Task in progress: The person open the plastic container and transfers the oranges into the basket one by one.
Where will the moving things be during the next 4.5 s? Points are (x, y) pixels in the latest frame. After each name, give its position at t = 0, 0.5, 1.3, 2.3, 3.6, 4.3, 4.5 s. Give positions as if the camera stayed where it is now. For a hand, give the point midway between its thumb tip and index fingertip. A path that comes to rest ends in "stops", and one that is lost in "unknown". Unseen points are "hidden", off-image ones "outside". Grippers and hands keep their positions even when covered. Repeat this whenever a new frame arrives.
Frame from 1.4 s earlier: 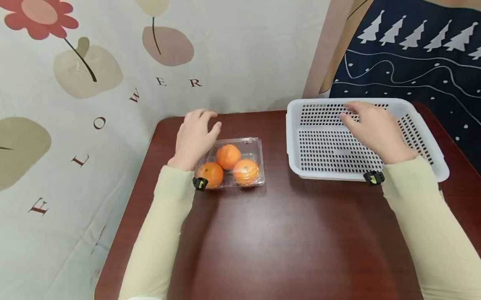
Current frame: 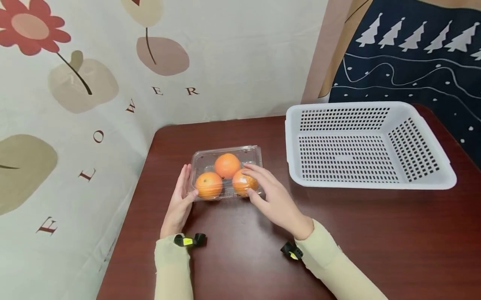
right hand: (238, 182) (241, 174) (242, 179) (243, 176) (240, 175) (247, 176) (247, 175)

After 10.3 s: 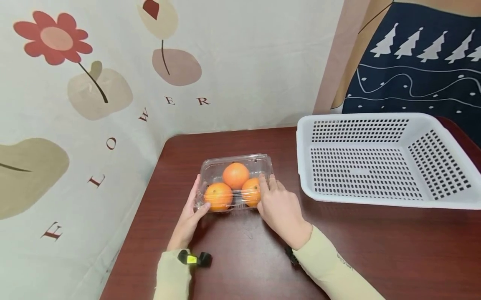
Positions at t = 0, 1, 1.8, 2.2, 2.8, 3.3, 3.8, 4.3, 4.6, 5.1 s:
left hand: (198, 191) (195, 184) (195, 174) stops
right hand: (256, 186) (254, 184) (254, 177) (255, 174) stops

